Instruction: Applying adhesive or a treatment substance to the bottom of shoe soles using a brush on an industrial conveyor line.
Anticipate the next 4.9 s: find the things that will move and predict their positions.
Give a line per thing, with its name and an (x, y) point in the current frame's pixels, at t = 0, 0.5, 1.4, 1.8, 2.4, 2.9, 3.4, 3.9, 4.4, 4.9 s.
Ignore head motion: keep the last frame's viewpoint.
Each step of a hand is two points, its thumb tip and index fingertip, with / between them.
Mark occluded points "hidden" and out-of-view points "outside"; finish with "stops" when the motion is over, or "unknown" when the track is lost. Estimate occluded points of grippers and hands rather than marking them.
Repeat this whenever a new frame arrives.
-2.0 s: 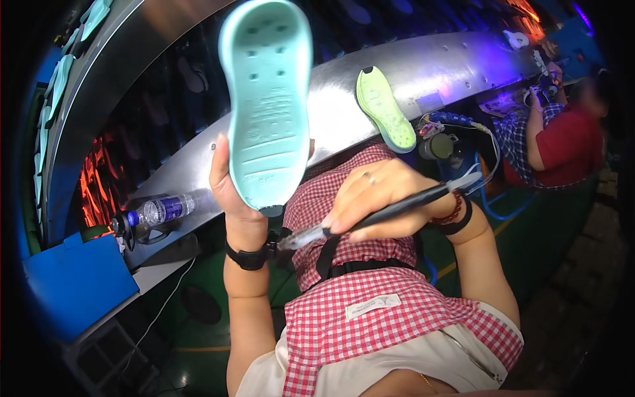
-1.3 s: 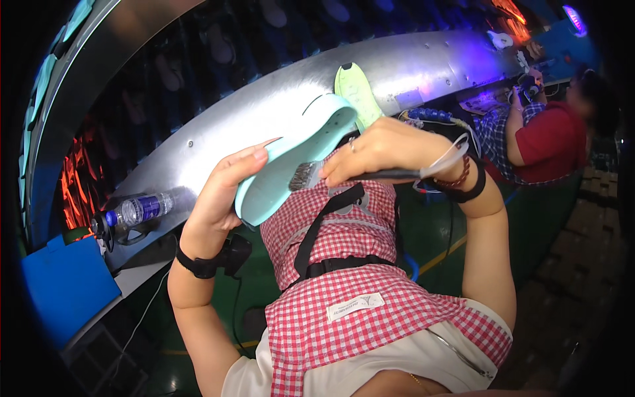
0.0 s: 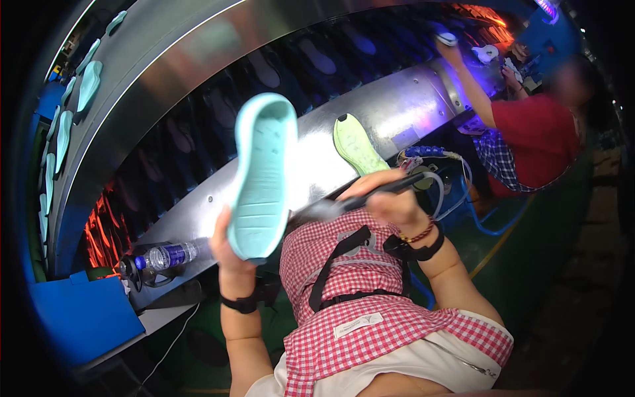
black-handled glue brush: (362, 199) (378, 168) (386, 155) (356, 165) (322, 231) (331, 213) (343, 242) (327, 205) (347, 239) (353, 224)
light blue shoe sole: (262, 177) (138, 25) (126, 47) stops
light blue shoe sole: hidden outside (182, 44) (287, 216) (270, 207) (282, 214) (237, 211) (235, 176) (307, 187) (305, 218)
left hand: (217, 205)/(248, 183) (106, 55)/(143, 39) (168, 103)/(178, 81) (250, 217)/(289, 202) (234, 207)/(264, 183) (230, 216)/(264, 184) (189, 231)/(221, 175) (203, 222)/(233, 170) (260, 201)/(292, 193) (264, 222)/(291, 210)
right hand: (371, 201)/(354, 193) (390, 165)/(378, 159) (385, 156)/(379, 144) (358, 166)/(350, 156) (316, 238)/(307, 229) (318, 232)/(306, 221) (331, 262)/(318, 254) (326, 210)/(314, 201) (344, 256)/(325, 251) (355, 237)/(340, 236)

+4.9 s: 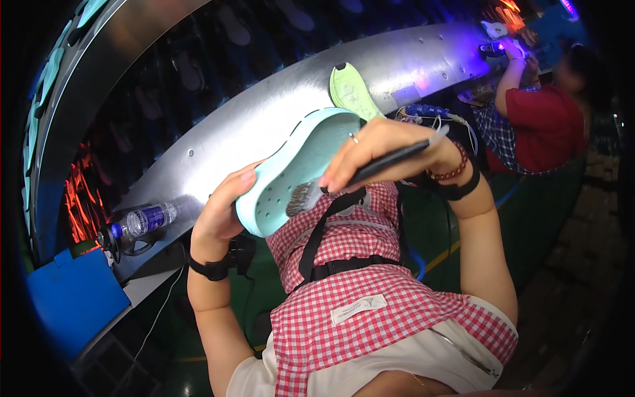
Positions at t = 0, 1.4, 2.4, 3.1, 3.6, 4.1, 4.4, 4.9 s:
black-handled glue brush: (357, 176) (324, 202) (326, 182) (323, 200) (339, 204) (354, 201) (363, 190) (336, 171)
light blue shoe sole: (298, 169) (236, 169) (215, 125) (206, 121) (232, 109) (305, 166) (296, 171) (280, 148)
left hand: (249, 173)/(280, 159) (174, 180)/(227, 122) (183, 170)/(200, 120) (176, 172)/(201, 117) (179, 155)/(225, 112) (269, 158)/(291, 156) (261, 166)/(282, 162) (241, 160)/(273, 151)
right hand: (358, 192)/(341, 189) (302, 216)/(288, 204) (312, 194)/(299, 180) (303, 216)/(291, 204) (331, 229)/(316, 221) (352, 216)/(333, 217) (364, 196)/(345, 197) (330, 186)/(313, 179)

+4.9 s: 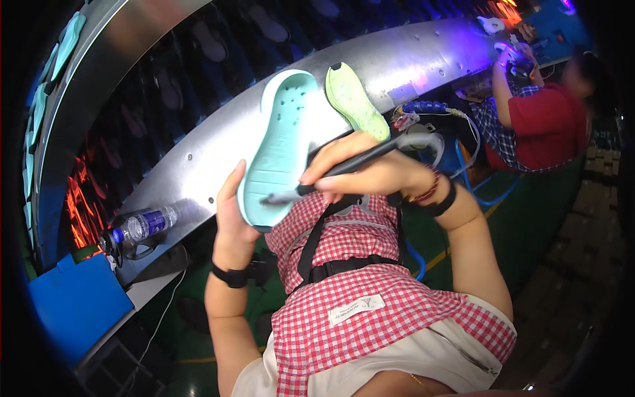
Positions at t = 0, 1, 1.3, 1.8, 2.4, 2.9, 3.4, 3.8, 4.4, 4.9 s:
black-handled glue brush: (332, 173) (389, 125) (392, 122) (386, 122) (410, 119) (400, 116) (304, 132) (290, 156) (338, 176) (342, 199)
light blue shoe sole: (278, 149) (209, 88) outside stops
light blue shoe sole: hidden hidden hidden hidden hidden (196, 148) (282, 172) (260, 150) (269, 163) (227, 172)
left hand: (239, 162)/(270, 153) (161, 137)/(201, 94) unknown
right hand: (326, 187)/(310, 181) (396, 136)/(381, 126) (410, 121)/(399, 114) (400, 121)/(391, 113) (409, 126)/(410, 110) (408, 120)/(406, 102) (300, 136)/(290, 128) (279, 163)/(270, 149) (321, 195)/(308, 184) (326, 220)/(314, 211)

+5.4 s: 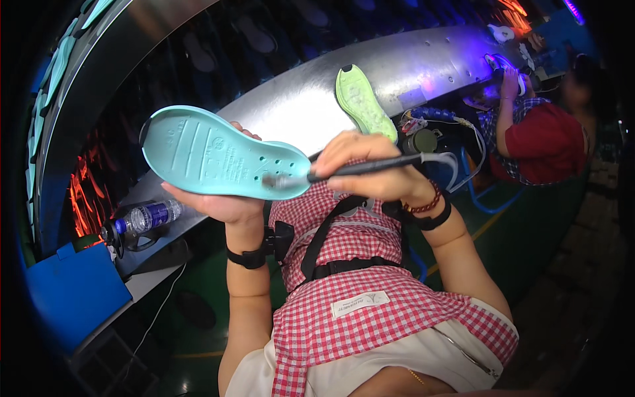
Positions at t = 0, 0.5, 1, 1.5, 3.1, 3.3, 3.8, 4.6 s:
black-handled glue brush: (342, 171) (331, 177) (369, 200) (379, 198) (346, 203) (339, 169) (330, 180) (342, 195)
light blue shoe sole: (224, 159) (249, 119) (325, 150) (302, 170) (232, 161) (233, 150) (235, 120) (308, 139)
left hand: (165, 187)/(201, 117) (211, 165)/(251, 119) (278, 156)/(308, 154) (248, 179)/(282, 172) (167, 180)/(209, 117) (165, 168)/(213, 107) (202, 158)/(234, 113) (254, 136)/(285, 127)
right hand: (333, 187)/(320, 173) (324, 186)/(311, 173) (359, 218)/(347, 212) (374, 205)/(359, 199) (339, 221)/(325, 210) (337, 181)/(324, 169) (320, 195)/(309, 180) (341, 209)/(327, 205)

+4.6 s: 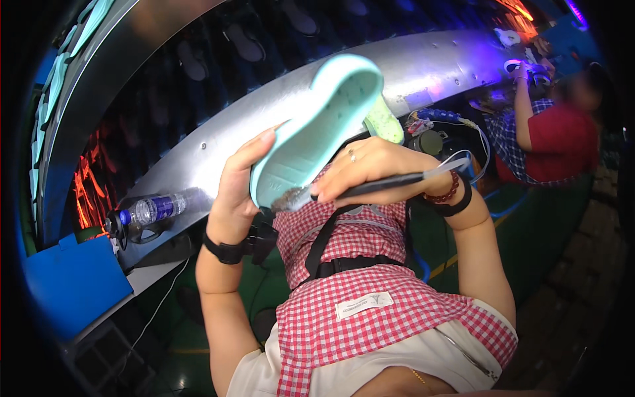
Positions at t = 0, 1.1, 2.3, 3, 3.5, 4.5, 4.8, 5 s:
black-handled glue brush: (347, 190) (349, 163) (411, 114) (413, 117) (415, 110) (320, 122) (306, 169) (345, 180)
light blue shoe sole: (316, 134) (309, 144) outside stops
light blue shoe sole: hidden hidden hidden outside outside (295, 163) (273, 151) (274, 158)
left hand: (262, 129)/(293, 121) (276, 146)/(302, 136) unknown
right hand: (347, 203)/(332, 199) (350, 173)/(334, 163) (419, 116)/(411, 108) (421, 117)/(414, 110) (414, 114)/(408, 101) (313, 126)/(306, 118) (302, 176)/(293, 163) (332, 190)/(320, 179)

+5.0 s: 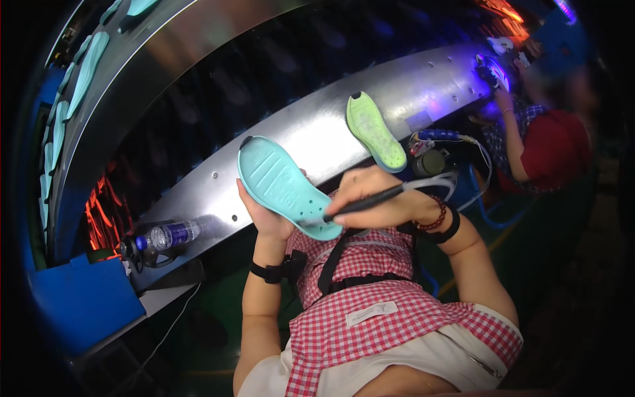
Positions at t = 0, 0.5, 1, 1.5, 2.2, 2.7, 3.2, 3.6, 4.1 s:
black-handled glue brush: (352, 206) (343, 194) (355, 186) (347, 198) (383, 219) (370, 194) (361, 181) (369, 229) (357, 214)
light blue shoe sole: (286, 189) (286, 181) (249, 180) (266, 146) (333, 192) (301, 183) (309, 191) (274, 186) (254, 184)
left hand: (238, 180)/(279, 155) (231, 178)/(271, 145) (191, 197)/(225, 142) (230, 182)/(269, 144) (298, 190)/(322, 182) (246, 212)/(281, 189) (254, 172)/(311, 149) (218, 189)/(263, 150) (194, 199)/(239, 144)
right hand: (340, 216)/(329, 207) (338, 205)/(328, 190) (349, 208)/(337, 194) (346, 205)/(334, 193) (382, 232)/(367, 230) (374, 210)/(362, 201) (351, 192)/(341, 179) (353, 235)/(347, 227) (347, 225)/(334, 214)

